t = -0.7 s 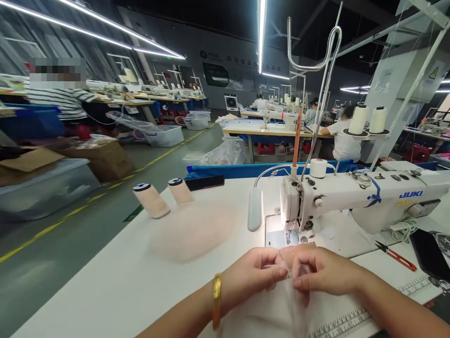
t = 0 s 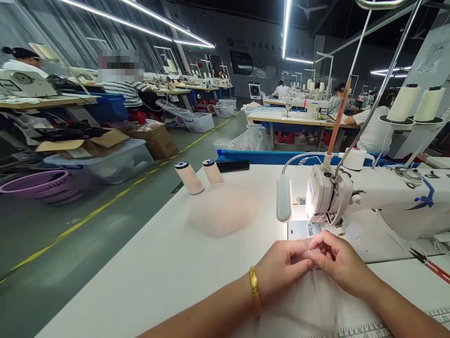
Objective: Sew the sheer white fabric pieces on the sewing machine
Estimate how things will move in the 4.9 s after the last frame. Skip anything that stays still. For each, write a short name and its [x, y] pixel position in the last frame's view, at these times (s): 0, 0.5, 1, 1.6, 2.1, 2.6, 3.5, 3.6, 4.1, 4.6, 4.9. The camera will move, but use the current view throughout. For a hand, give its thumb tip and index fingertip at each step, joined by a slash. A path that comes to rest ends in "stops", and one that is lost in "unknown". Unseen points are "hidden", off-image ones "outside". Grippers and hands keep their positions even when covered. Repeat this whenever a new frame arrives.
sheer white fabric piece: [309, 286] [312, 287] [313, 288] [314, 289] [314, 288] [314, 287] [313, 281] [313, 280] [314, 272] [313, 273] [315, 241]
left hand: [317, 261]/[319, 271] [313, 254]/[298, 268] [315, 257]/[306, 257] [315, 260]/[305, 259] [315, 261]/[306, 260] [318, 258]/[310, 260] [309, 248]/[311, 258] [309, 248]/[313, 255] [308, 251]/[313, 247] [307, 298]/[307, 272] [301, 247]/[307, 246]
right hand: [309, 253]/[311, 253] [312, 254]/[314, 255] [313, 253]/[318, 262] [314, 256]/[320, 264] [315, 255]/[320, 263] [315, 253]/[320, 262] [321, 246]/[311, 251] [322, 245]/[311, 248] [323, 239]/[313, 239] [320, 280]/[316, 267] [325, 240]/[321, 248]

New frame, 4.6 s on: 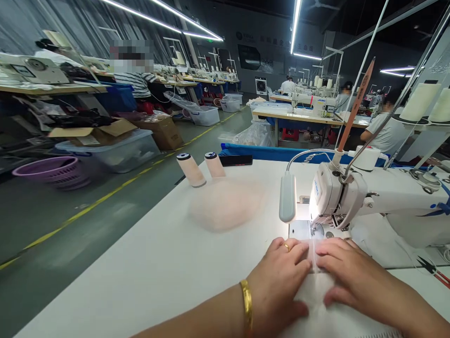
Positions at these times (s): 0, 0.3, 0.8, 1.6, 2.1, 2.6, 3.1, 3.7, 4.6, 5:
sheer white fabric piece: [314, 277] [318, 244] [318, 241] [318, 260] [315, 245] [313, 254] [314, 246] [313, 245] [312, 240] [316, 254]
left hand: [307, 303]/[308, 276] [302, 249]/[309, 248] [316, 249]/[309, 256] [310, 259]/[317, 266] [307, 242]/[314, 249] [310, 256]/[315, 266] [303, 251]/[312, 260] [303, 251]/[304, 261] [311, 256]/[300, 246] [302, 249]/[300, 259]
right hand: [322, 285]/[318, 271] [329, 243]/[323, 252] [330, 240]/[326, 250] [330, 265]/[321, 264] [327, 247]/[317, 246] [329, 262]/[317, 269] [334, 261]/[322, 267] [334, 255]/[315, 254] [336, 245]/[319, 237] [334, 257]/[324, 266]

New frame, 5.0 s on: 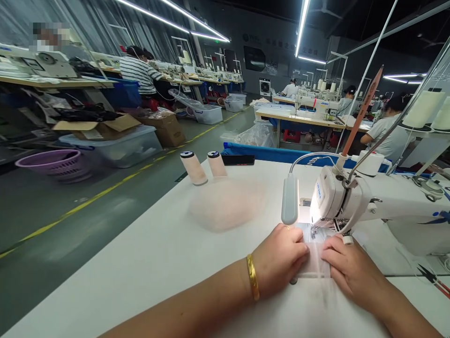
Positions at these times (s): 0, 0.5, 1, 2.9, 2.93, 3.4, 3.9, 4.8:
sheer white fabric piece: [316, 257] [317, 256] [317, 251] hidden hidden [289, 255] [285, 268] [299, 279]
left hand: [301, 251]/[299, 261] [310, 261]/[314, 263] [306, 251]/[310, 257] unknown
right hand: [334, 261]/[323, 269] [333, 262]/[320, 267] [337, 255]/[318, 252] unknown

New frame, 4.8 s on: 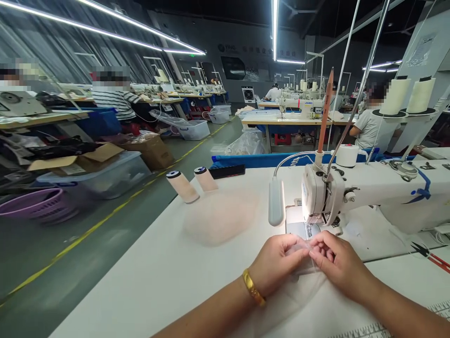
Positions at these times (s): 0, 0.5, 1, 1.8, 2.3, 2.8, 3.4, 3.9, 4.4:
sheer white fabric piece: [299, 277] [303, 280] [305, 281] [306, 282] [308, 272] [313, 266] [311, 253] [302, 248] [304, 236]
left hand: [308, 251]/[308, 259] [309, 255]/[304, 262] [314, 259]/[309, 247] [311, 259]/[306, 253] [300, 247]/[305, 246] [308, 254]/[308, 263] [307, 247]/[308, 250] [309, 265]/[308, 253] [302, 241]/[312, 235]
right hand: [312, 252]/[311, 253] [315, 250]/[317, 259] [315, 251]/[317, 261] [315, 252]/[318, 261] [318, 246]/[320, 252] [321, 247]/[315, 254] [323, 240]/[313, 242] [314, 256]/[309, 256] [314, 238]/[313, 242]

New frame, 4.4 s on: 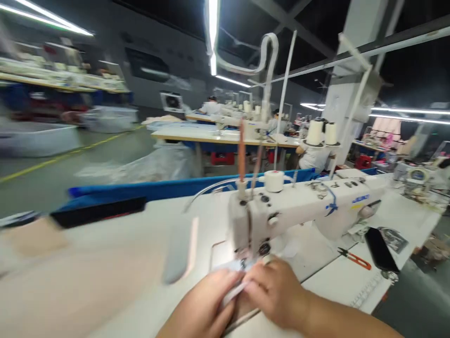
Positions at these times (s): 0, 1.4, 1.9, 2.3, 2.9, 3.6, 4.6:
sheer white fabric piece: [236, 284] [242, 296] [242, 291] [242, 280] [230, 317] [248, 299] [249, 289]
left hand: [232, 293]/[248, 279] [231, 313]/[242, 311] [232, 306]/[242, 307] [231, 292]/[237, 298] [231, 288]/[234, 291] [239, 317]/[242, 320] [238, 303]/[245, 307]
right hand: [247, 283]/[247, 288] [261, 295]/[251, 312] [264, 289]/[249, 307] [259, 286]/[243, 298] [251, 308]/[239, 314] [267, 296]/[255, 312] [272, 283]/[256, 294]

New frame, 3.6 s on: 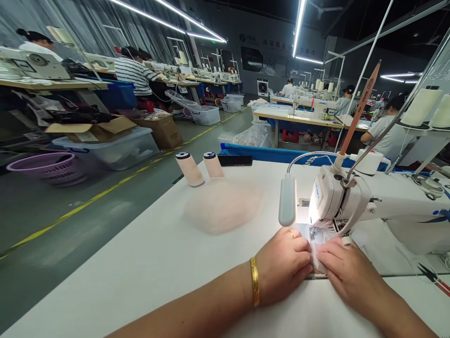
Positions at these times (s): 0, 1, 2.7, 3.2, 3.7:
sheer white fabric piece: [315, 255] [315, 249] [261, 247] [202, 241] [217, 208]
left hand: [309, 265]/[310, 268] [308, 254]/[312, 260] unknown
right hand: [330, 262]/[319, 268] [335, 254]/[319, 255] [298, 275]/[279, 259] [222, 247]/[243, 244] [223, 183]/[236, 180]

